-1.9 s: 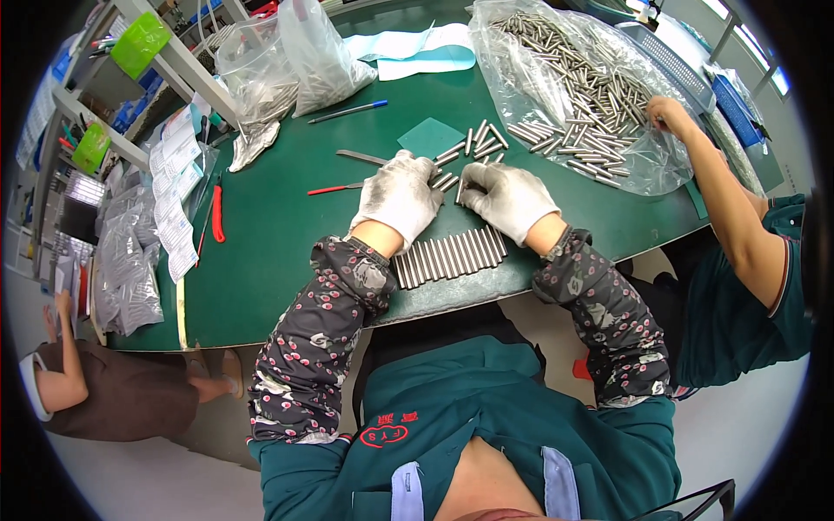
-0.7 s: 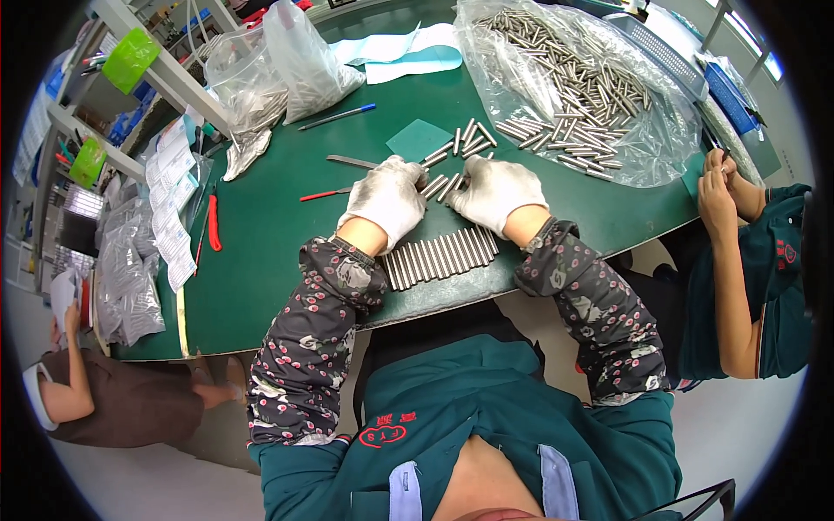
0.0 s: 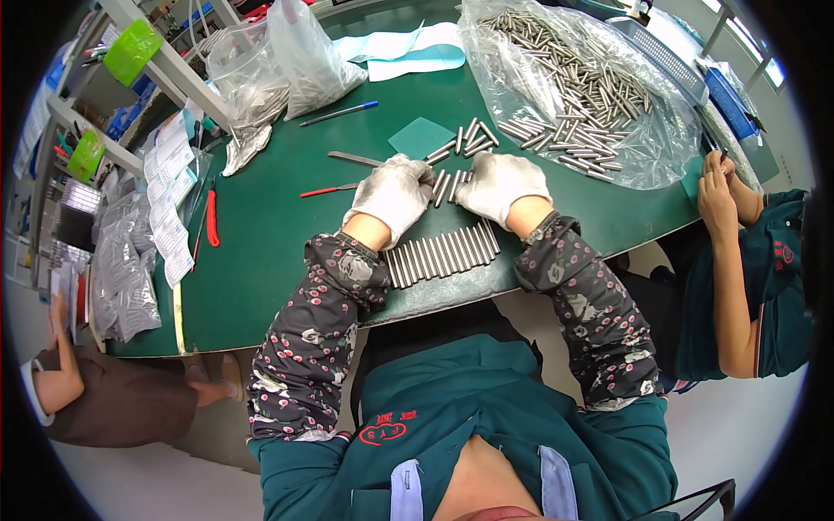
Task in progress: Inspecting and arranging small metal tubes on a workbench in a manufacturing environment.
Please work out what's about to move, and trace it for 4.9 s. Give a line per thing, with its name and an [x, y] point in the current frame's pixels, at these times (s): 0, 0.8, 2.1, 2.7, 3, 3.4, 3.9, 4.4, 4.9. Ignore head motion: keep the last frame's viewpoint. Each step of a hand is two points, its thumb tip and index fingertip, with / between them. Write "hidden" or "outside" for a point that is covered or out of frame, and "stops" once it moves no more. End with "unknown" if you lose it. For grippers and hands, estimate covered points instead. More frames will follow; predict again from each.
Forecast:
small bunch of metal tubes: [439, 186] [439, 184] [441, 180] [447, 185] [450, 188] [373, 221] [344, 255] [368, 270] [346, 263]
short steel tube: [461, 185] [455, 193] [503, 208] [523, 210] [503, 227] [507, 238] stops
left hand: [424, 189]/[421, 181] [432, 199]/[421, 185] [435, 193]/[424, 181] [440, 185]/[436, 186] [431, 186]/[430, 183] [363, 224]/[365, 217] [338, 262]/[338, 253] [352, 270]/[357, 261] [339, 261]/[342, 251]
right hand: [470, 186]/[483, 183] [470, 196]/[461, 183] [517, 222]/[511, 218] [531, 223]/[524, 212] [521, 227]/[511, 207] [516, 234]/[509, 206] [512, 204]/[508, 198] [507, 211]/[499, 200] [509, 221]/[497, 209]

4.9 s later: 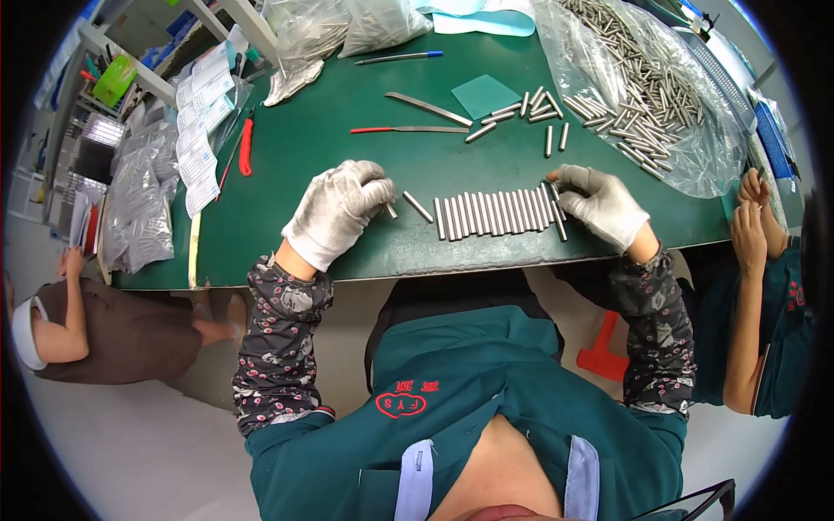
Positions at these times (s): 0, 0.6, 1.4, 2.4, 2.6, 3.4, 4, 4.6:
row of metal tubes: [493, 214] [493, 214] [493, 214] [494, 214] [492, 212] [492, 215] [503, 212] [510, 211]
small bunch of metal tubes: [390, 208] [417, 214] [391, 200] [427, 228] [423, 226] [422, 224] hidden hidden
short steel tube: [559, 224] [559, 224] [559, 224] [547, 206] [545, 204] hidden hidden hidden
left hand: [381, 205]/[388, 194] [401, 219]/[409, 208] [377, 198]/[377, 188] [424, 259]/[426, 197] [418, 254]/[421, 199] [425, 250]/[436, 193] [445, 242]/[460, 198] [440, 259]/[455, 187]
right hand: [564, 197]/[552, 183] [565, 196]/[555, 185] [566, 197]/[554, 185] [551, 237]/[544, 179] [556, 227]/[549, 170] [551, 231]/[544, 176] [567, 226]/[555, 178] [570, 223]/[559, 180]

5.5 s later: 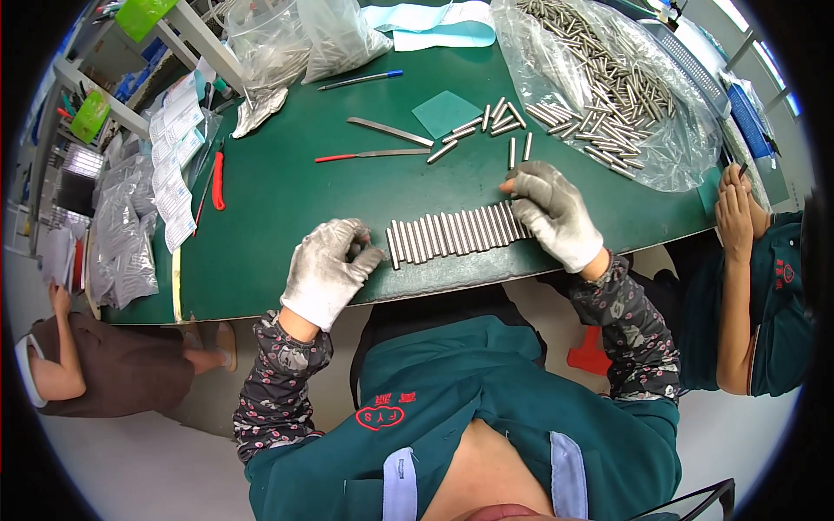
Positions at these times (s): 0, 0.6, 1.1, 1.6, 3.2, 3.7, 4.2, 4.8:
single metal tube: hidden hidden hidden hidden [445, 193] [429, 220] [337, 211] [313, 219]
left hand: [373, 258]/[363, 236] [407, 251]/[400, 202] [439, 258]/[435, 214] [456, 232]/[463, 182] [440, 213]/[439, 183] [420, 227]/[421, 205] [324, 212]/[321, 200] [298, 218]/[293, 215]
right hand: [521, 207]/[512, 190] [519, 204]/[509, 190] [516, 205]/[505, 193] [442, 219]/[447, 200] [453, 215]/[454, 214] [443, 233]/[447, 223] [478, 408]/[387, 390] [470, 92]/[463, 82]

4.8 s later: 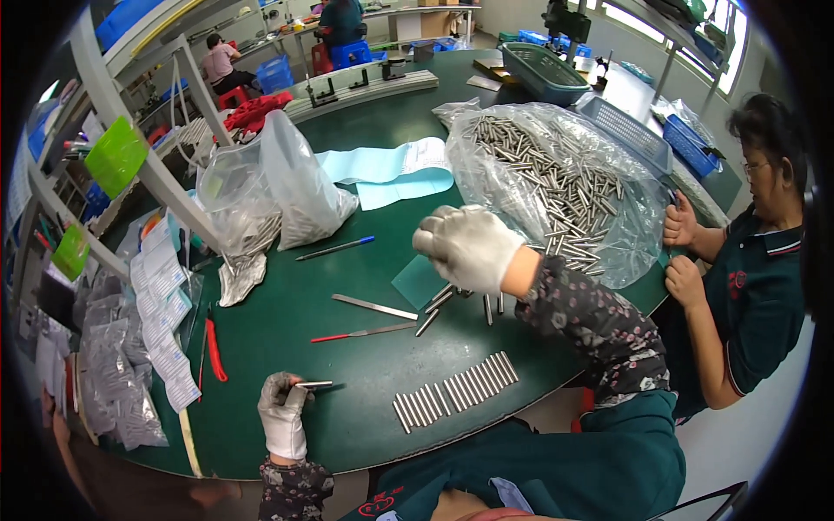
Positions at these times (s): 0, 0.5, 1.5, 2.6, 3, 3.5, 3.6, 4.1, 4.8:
large clear bag of metal tubes: [554, 185] [544, 172] [496, 174] stops
small translucent plastic bag: [305, 189] [305, 189] [305, 189] [305, 189] [303, 220] [283, 209] stops
light blue paper strip: [391, 171] [391, 171] [377, 171] [368, 169] stops
single metal tube: [314, 384] [313, 387] [324, 386] [350, 394] [344, 395] [341, 368] [339, 368] [344, 363] [318, 374]
left hand: [301, 385]/[295, 382] [298, 388]/[293, 385] [311, 392]/[303, 384] [349, 401]/[339, 390] [346, 403]/[334, 392] [337, 373]/[330, 362] [336, 371]/[330, 362] [339, 365]/[332, 357] [306, 373]/[303, 366]
right hand: [439, 258]/[432, 249] [495, 192]/[493, 187] [415, 189]/[406, 183] [233, 185]/[211, 161] [288, 248]/[293, 240] [291, 275]/[251, 255] [314, 298]/[269, 280] [406, 339]/[363, 317] [469, 381]/[444, 354]

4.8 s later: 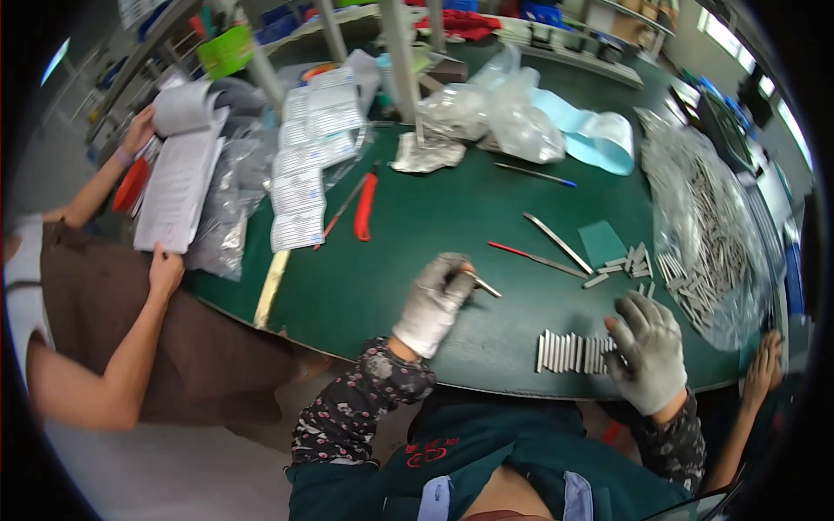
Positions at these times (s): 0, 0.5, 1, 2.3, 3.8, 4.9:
single metal tube: [483, 284] [465, 276] [454, 274] [429, 267] [425, 284] [429, 291]
left hand: [474, 278]/[471, 269] [459, 259]/[454, 261] [443, 259]/[440, 259] [417, 256]/[407, 251] [415, 270]/[404, 270] [416, 275]/[409, 280]
right hand: [617, 360]/[618, 324] [612, 381]/[620, 355] [714, 341]/[731, 332] [763, 243]/[772, 232] [774, 250]/[772, 249] [786, 242]/[786, 238]

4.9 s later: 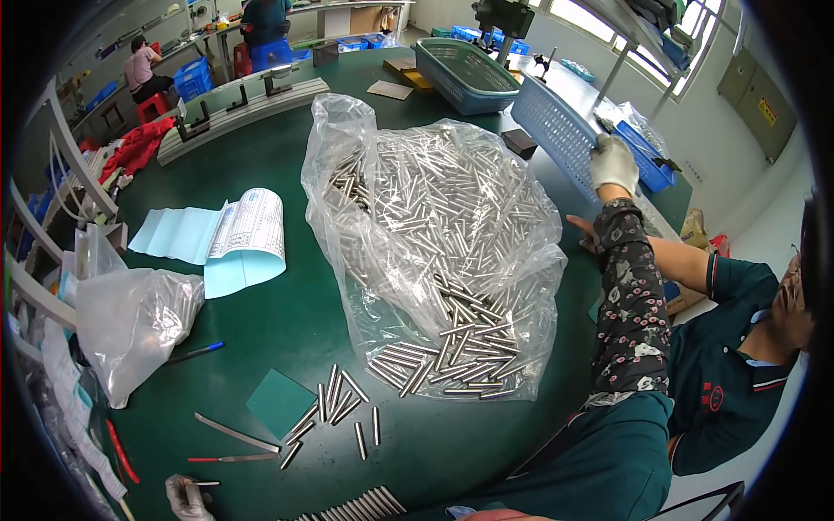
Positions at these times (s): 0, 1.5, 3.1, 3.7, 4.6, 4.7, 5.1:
light blue plastic basket: [566, 137] [543, 105] [566, 176] [566, 176] [566, 176] [566, 176] hidden
dark rectangular block: [519, 143] [519, 143] [552, 341] [274, 429] [232, 426] [226, 434] [223, 389]
single metal tube: [206, 483] [206, 483] [208, 462] [230, 449] [210, 448] [202, 445] [226, 451]
left hand: [185, 482]/[189, 482] [190, 482]/[190, 483] [188, 462]/[188, 457] [210, 447]/[211, 438] [200, 445]/[207, 441] [190, 443]/[199, 435] [202, 448]/[209, 440]
right hand: [599, 150]/[597, 144] [585, 127]/[591, 117] [582, 377]/[545, 308] [288, 501]/[243, 434] [247, 475]/[202, 443] [242, 478]/[197, 448] [236, 454]/[183, 428]

